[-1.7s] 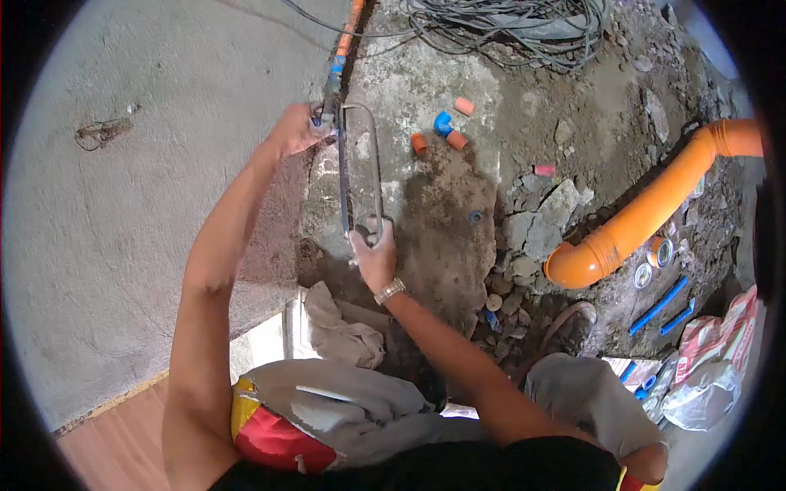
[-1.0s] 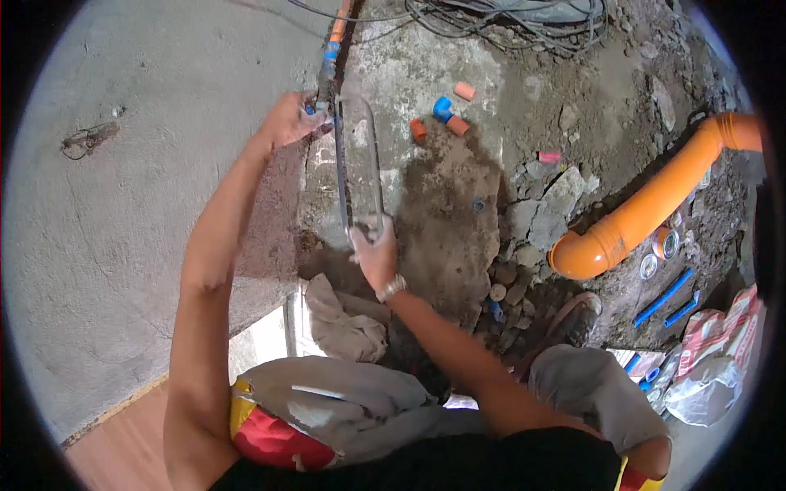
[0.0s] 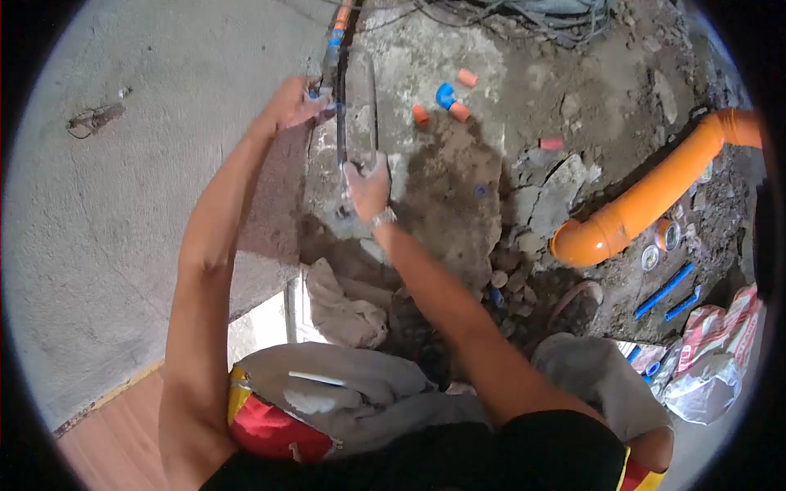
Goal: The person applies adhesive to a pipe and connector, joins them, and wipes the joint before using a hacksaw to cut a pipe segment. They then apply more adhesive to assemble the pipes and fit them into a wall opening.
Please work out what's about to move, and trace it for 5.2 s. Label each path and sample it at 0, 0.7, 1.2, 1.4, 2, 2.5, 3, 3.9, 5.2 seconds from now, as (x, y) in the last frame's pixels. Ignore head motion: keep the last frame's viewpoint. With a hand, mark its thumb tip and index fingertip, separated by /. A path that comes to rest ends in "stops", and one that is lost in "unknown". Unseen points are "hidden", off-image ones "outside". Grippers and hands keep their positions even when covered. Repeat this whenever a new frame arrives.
metal hacksaw: (357, 117) (355, 114) (357, 120) (357, 121) (355, 117) (355, 120) (356, 118) (361, 140) (360, 139)
left hand: (327, 101)/(325, 95) (327, 102)/(327, 95) (330, 101)/(326, 93) (317, 46)/(322, 20) (329, 102)/(322, 98) (331, 101)/(321, 96) (316, 58)/(326, 64) (331, 106)/(329, 90) (329, 103)/(321, 89)
right hand: (349, 172)/(364, 164) (342, 165)/(359, 160) (346, 171)/(361, 165) (345, 170)/(361, 164) (338, 171)/(358, 166) (342, 169)/(362, 168) (342, 170)/(362, 166) (349, 199)/(368, 194) (345, 194)/(362, 191)

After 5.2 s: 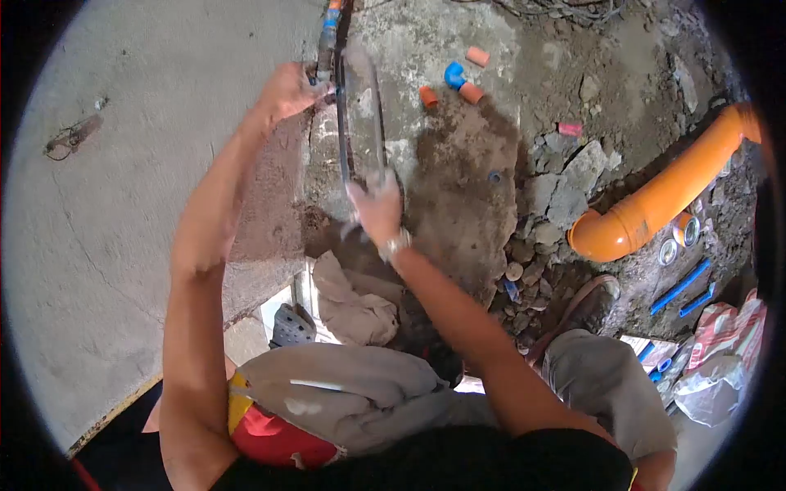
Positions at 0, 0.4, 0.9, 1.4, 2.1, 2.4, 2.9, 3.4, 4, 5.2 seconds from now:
metal hacksaw: (362, 125) (364, 138) (364, 136) (361, 123) (362, 134) (357, 117) (358, 122) (355, 101) (359, 138) (354, 118)
right hand: (349, 185)/(367, 181) (354, 199)/(372, 197) (351, 185)/(372, 181) (345, 190)/(364, 187) (348, 188)/(366, 182) (345, 176)/(361, 173) (344, 184)/(363, 181) (339, 162)/(358, 161) (347, 205)/(369, 198) (340, 179)/(358, 178)

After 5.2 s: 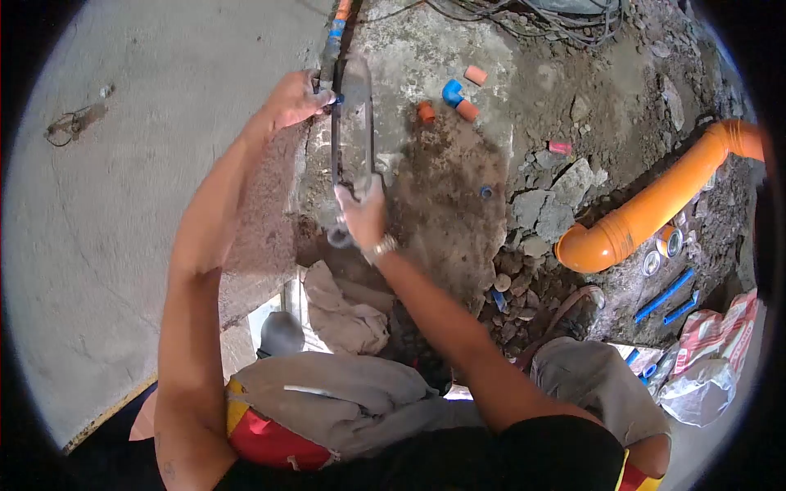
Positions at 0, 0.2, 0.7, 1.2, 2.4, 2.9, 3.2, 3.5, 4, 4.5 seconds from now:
metal hacksaw: (354, 129) (353, 128) (351, 98) (350, 105) (348, 104) (349, 128) (350, 91) (347, 118) (351, 88) (351, 95)
right hand: (337, 189)/(355, 189) (338, 188)/(355, 186) (334, 163)/(353, 157) (333, 165)/(350, 157) (331, 154)/(349, 150) (330, 192)/(348, 186) (331, 149)/(348, 143) (331, 183)/(346, 174) (324, 142)/(346, 136) (328, 155)/(346, 148)

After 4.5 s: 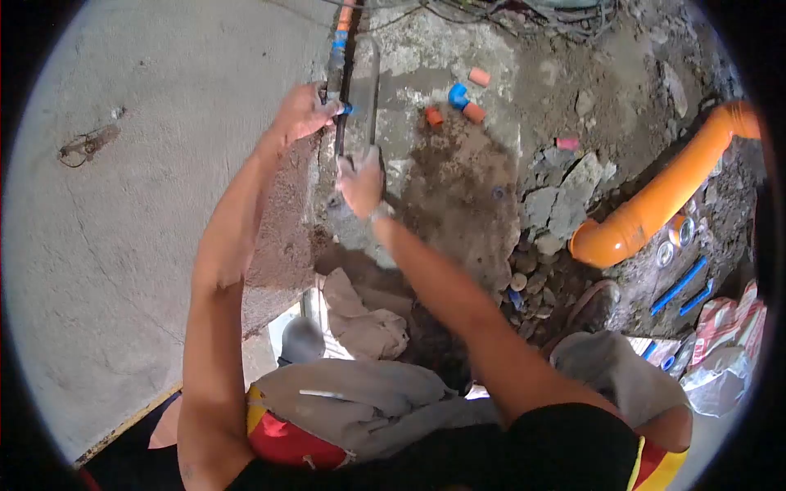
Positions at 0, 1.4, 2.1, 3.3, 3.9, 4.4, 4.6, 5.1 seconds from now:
metal hacksaw: (359, 104) (359, 101) (357, 143) (359, 121) (405, 137) (543, 113) (572, 128) (571, 126)
blue elbow connector with orange stub: (464, 103) (464, 103) (464, 103) (464, 103) (464, 103) (464, 103) (464, 103) (484, 105)
left hand: (340, 105)/(335, 104) (339, 112)/(324, 114) (335, 108)/(329, 107) (338, 107)/(329, 114) (339, 110)/(335, 106) (332, 63)/(328, 71) (434, 101)/(430, 76) (486, 121)/(469, 81)
right hand: (340, 164)/(358, 156) (340, 166)/(355, 159) (342, 202)/(357, 200) (346, 191)/(364, 181) (395, 202)/(409, 203) (538, 173)/(543, 171) (569, 179)/(570, 174) (567, 181)/(578, 174)

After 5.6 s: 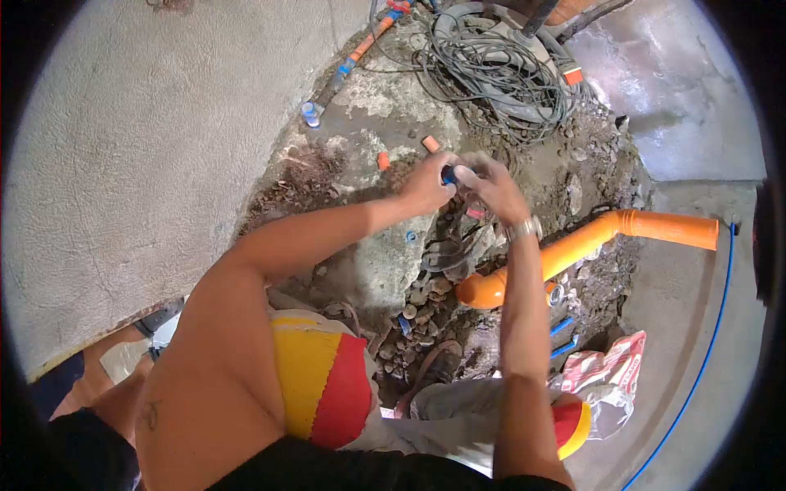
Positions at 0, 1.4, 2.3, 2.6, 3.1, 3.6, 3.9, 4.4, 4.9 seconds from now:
blue elbow connector with orange stub: (450, 176) (485, 135) (391, 181) (393, 219) (390, 212) (374, 205) (394, 211) (423, 188) (399, 210)
short orange pipe piece: (431, 145) (431, 145) (431, 145) (430, 142) (434, 163) (409, 179) stops
left hand: (455, 186)/(456, 165) (369, 149)/(362, 132) (399, 175)/(395, 168) (396, 215)/(390, 202) (389, 208)/(387, 198) (372, 200)/(374, 194) (398, 208)/(391, 198) (343, 155)/(333, 152) (328, 109)/(310, 105)
right hand: (466, 164)/(465, 166) (497, 126)/(495, 131) (469, 149)/(465, 144) (439, 152)/(438, 136) (424, 166)/(427, 165) (425, 163)/(435, 165) (424, 178)/(420, 165) (424, 172)/(421, 172) (399, 200)/(397, 195)

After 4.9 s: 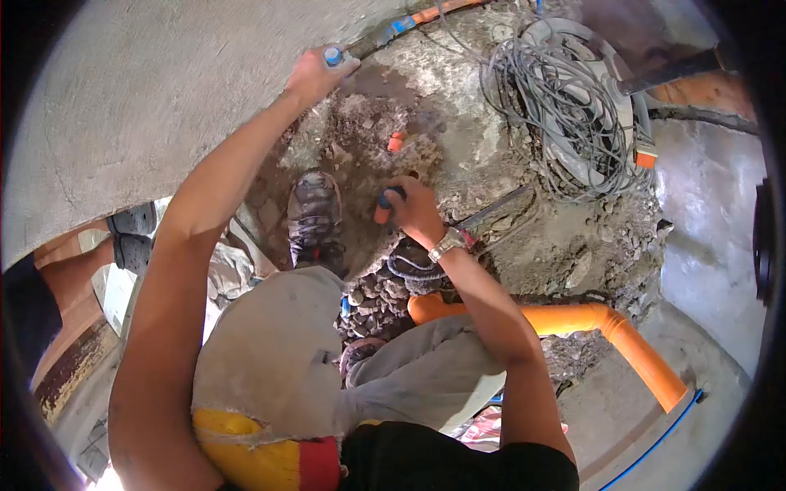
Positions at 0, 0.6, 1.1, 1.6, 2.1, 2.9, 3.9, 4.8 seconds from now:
left hand: (358, 66)/(344, 53) (363, 57)/(360, 42) (357, 43)/(354, 46) (341, 39)/(346, 54) (349, 45)/(343, 50) (357, 46)/(349, 50) (376, 62)/(364, 52) (377, 52)/(355, 53)
right hand: (389, 194)/(391, 187) (406, 163)/(412, 164) (412, 1)/(400, 4) (408, 8)/(404, 9) (405, 9)/(404, 10) (407, 9)/(408, 13) (406, 9)/(405, 9) (408, 8)/(403, 7)

